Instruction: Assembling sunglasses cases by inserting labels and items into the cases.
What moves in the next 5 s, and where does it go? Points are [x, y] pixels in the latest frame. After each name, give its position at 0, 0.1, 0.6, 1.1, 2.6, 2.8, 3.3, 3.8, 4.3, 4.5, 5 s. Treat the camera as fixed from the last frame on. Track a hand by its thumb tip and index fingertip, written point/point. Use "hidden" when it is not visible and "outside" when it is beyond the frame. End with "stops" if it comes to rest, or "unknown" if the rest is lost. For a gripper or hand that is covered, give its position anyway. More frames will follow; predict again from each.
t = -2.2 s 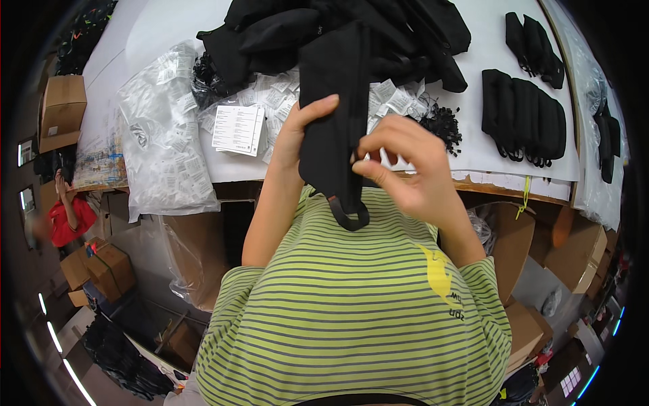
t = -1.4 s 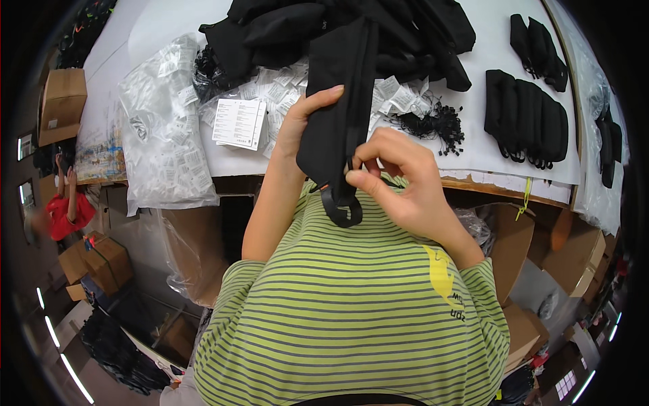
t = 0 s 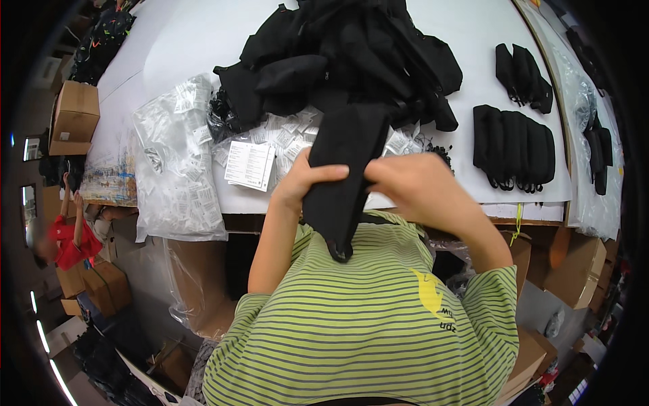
black zippered sunglasses case: [344, 178] [344, 183] [322, 144] [324, 146] [350, 181] [358, 198] [498, 145] [544, 157] [552, 151] stops
black and white hang tag: [248, 164] [248, 164] [248, 164] [248, 164] [248, 164] [248, 164] [248, 164] [248, 164] [248, 164] [244, 161] [266, 156]
left hand: [343, 166]/[345, 151] [345, 175]/[349, 157] [320, 127]/[332, 128] [321, 132]/[333, 122] [318, 194]/[288, 138] [326, 215]/[330, 182] [255, 165]/[254, 147] [241, 177]/[217, 161] [239, 169]/[216, 156] [234, 168]/[218, 162] [254, 163]/[247, 169]
right hand: [379, 184]/[381, 172] [401, 141]/[404, 129] [367, 224]/[365, 219] [362, 181]/[362, 176] [387, 193]/[380, 151] [398, 208]/[385, 184] [519, 177]/[520, 156] [543, 170]/[552, 162] [491, 153]/[494, 149] [401, 169]/[403, 165] [395, 162]/[398, 159]

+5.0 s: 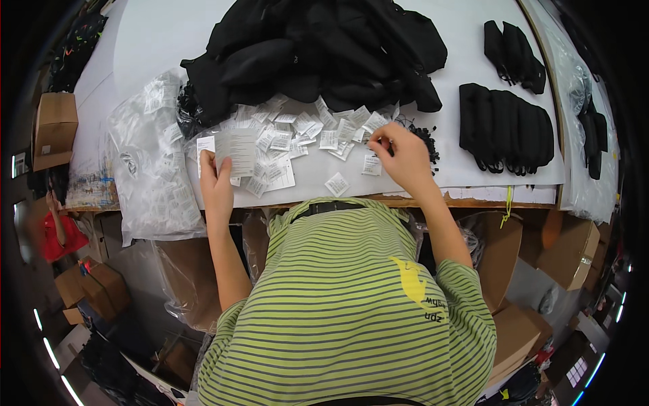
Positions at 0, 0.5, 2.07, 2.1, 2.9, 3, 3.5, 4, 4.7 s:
black zippered sunglasses case: hidden hidden [352, 96] [352, 96] [345, 68] [348, 81] [338, 87] [334, 96] [334, 96]
black and white hang tag: [235, 150] [313, 157] [327, 195] [327, 194] [382, 128] [375, 138] [348, 125] [368, 122] [368, 140]
black tag string: [369, 142] [422, 124] [345, 166] [344, 166] [396, 121] [378, 118] [354, 120] [353, 134] [358, 155]
left hand: [226, 157]/[220, 164] [339, 184]/[310, 134] [332, 167]/[337, 163] [334, 166]/[337, 165] [365, 97]/[364, 88] [357, 109]/[354, 101] [327, 120]/[326, 116] [346, 138]/[343, 136] [355, 156]/[347, 150]
right hand: [374, 147]/[377, 143] [424, 126]/[427, 125] [351, 168]/[356, 161] [349, 170]/[353, 164] [397, 130]/[396, 131] [387, 124]/[387, 125] [366, 132]/[367, 125] [377, 129]/[383, 131] [363, 158]/[365, 157]

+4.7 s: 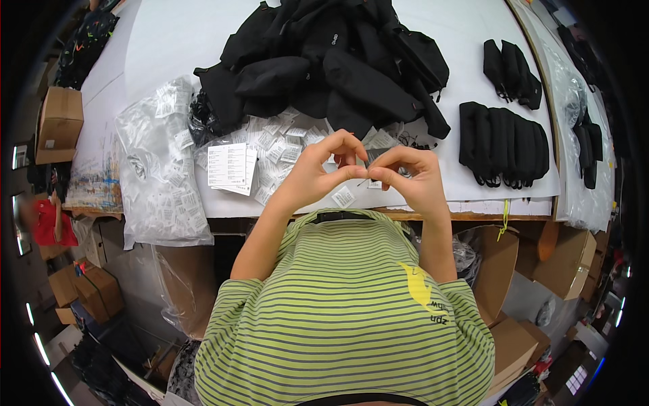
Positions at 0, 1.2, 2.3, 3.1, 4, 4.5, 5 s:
black zippered sunglasses case: [348, 114] [319, 140] [329, 183] [319, 222] [302, 226] [299, 224] [325, 202]
black and white hang tag: [377, 155] hidden hidden [366, 213] [415, 144] [338, 113] hidden
black tag string: [367, 170] hidden hidden hidden [361, 178] [337, 161] hidden
left hand: [364, 170]/[358, 165] [318, 175]/[305, 167] [317, 196]/[326, 188] [298, 244]/[302, 237] [280, 239]/[291, 226] [282, 243]/[273, 236] [317, 213]/[315, 200]
right hand: [372, 172]/[374, 171] [359, 147]/[347, 135] [357, 187]/[347, 175] [374, 230]/[364, 201] [412, 152]/[408, 147] [343, 112]/[345, 131] [331, 199]/[345, 190]

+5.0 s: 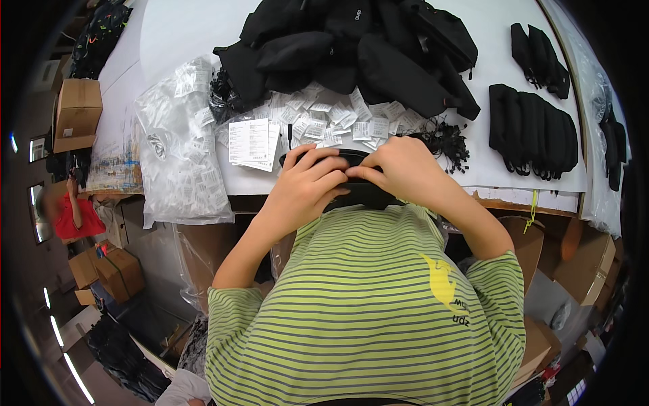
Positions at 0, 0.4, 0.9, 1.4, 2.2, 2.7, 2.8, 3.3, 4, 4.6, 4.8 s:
black zippered sunglasses case: [350, 178] [346, 175] [347, 134] [313, 115] [365, 145] [321, 109] [322, 105] [363, 154] [450, 146] [585, 156] [571, 144]
small white desiccant packet: hidden [314, 110] [350, 133] hidden hidden hidden hidden hidden hidden hidden hidden
left hand: [341, 190]/[339, 176] [322, 112]/[320, 101] [327, 134]/[297, 101] [326, 125]/[320, 107] [370, 136]/[370, 127] [306, 98]/[324, 92] [306, 99]/[321, 93] [327, 162]/[302, 115] [327, 184]/[337, 151] [264, 157]/[249, 132] [255, 158]/[233, 137]
right hand: [356, 176]/[371, 168] [374, 196]/[378, 184] [384, 168]/[384, 155] [369, 150]/[378, 150] [401, 91]/[406, 86] [371, 159]/[377, 149] [375, 154]/[377, 131] [407, 164]/[395, 123] [485, 171]/[484, 147] [579, 172]/[590, 167] [570, 166]/[577, 153]

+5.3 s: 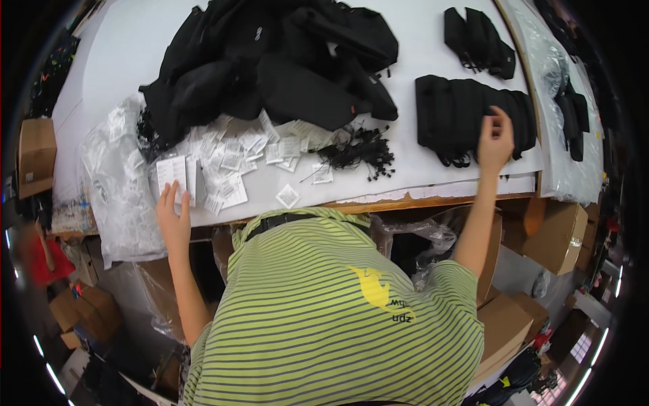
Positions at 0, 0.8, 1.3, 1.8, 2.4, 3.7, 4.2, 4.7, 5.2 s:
black zippered sunglasses case: [306, 93] [306, 93] [306, 93] [306, 93] [306, 93] [254, 122] [246, 128] stops
black and white hang tag: [171, 174] [171, 175] [237, 171] [258, 182] [303, 200] [263, 193] [276, 178] [277, 190] [284, 188]
black tag string: hidden [326, 139] [275, 160] [272, 155] [306, 161] [264, 173] [279, 177] [278, 181] [286, 192]
left hand: [185, 194]/[171, 182] [178, 174]/[168, 167] [228, 167]/[221, 147] [264, 178]/[263, 154] [295, 154]/[296, 147] [249, 181]/[246, 175] [259, 192]/[259, 190] [269, 191]/[266, 189] [283, 196]/[276, 189]
right hand: [487, 121]/[493, 111] [337, 144]/[338, 139] [283, 163]/[287, 162] [276, 163]/[281, 161] [317, 157]/[315, 167] [281, 184]/[280, 176] [296, 173]/[303, 167] [284, 181]/[286, 179] [286, 190]/[291, 189]

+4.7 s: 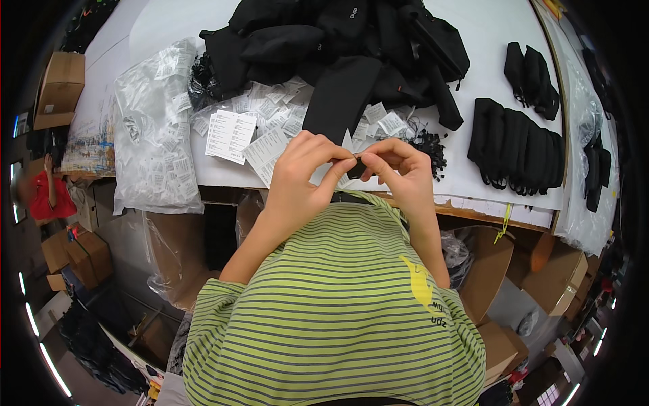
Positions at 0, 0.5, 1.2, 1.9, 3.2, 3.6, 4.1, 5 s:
black zippered sunglasses case: [341, 97] [341, 97] [360, 122] [348, 152] [315, 194] [327, 194] stops
black and white hang tag: [355, 165] [360, 165] hidden hidden [403, 171] [427, 117] [418, 115] [401, 96]
black tag string: [358, 156] [362, 170] hidden hidden hidden hidden hidden hidden
left hand: [348, 164]/[345, 161] [356, 172]/[351, 164] [347, 125]/[368, 108] [324, 154]/[334, 147] [297, 218]/[290, 208] [318, 221]/[311, 206] stops
right hand: [364, 158]/[364, 157] [364, 168]/[366, 168] [375, 134]/[386, 133] [379, 160]/[389, 157] [384, 183]/[383, 174] [438, 108]/[430, 123] [425, 109]/[416, 123] [414, 91]/[407, 111]

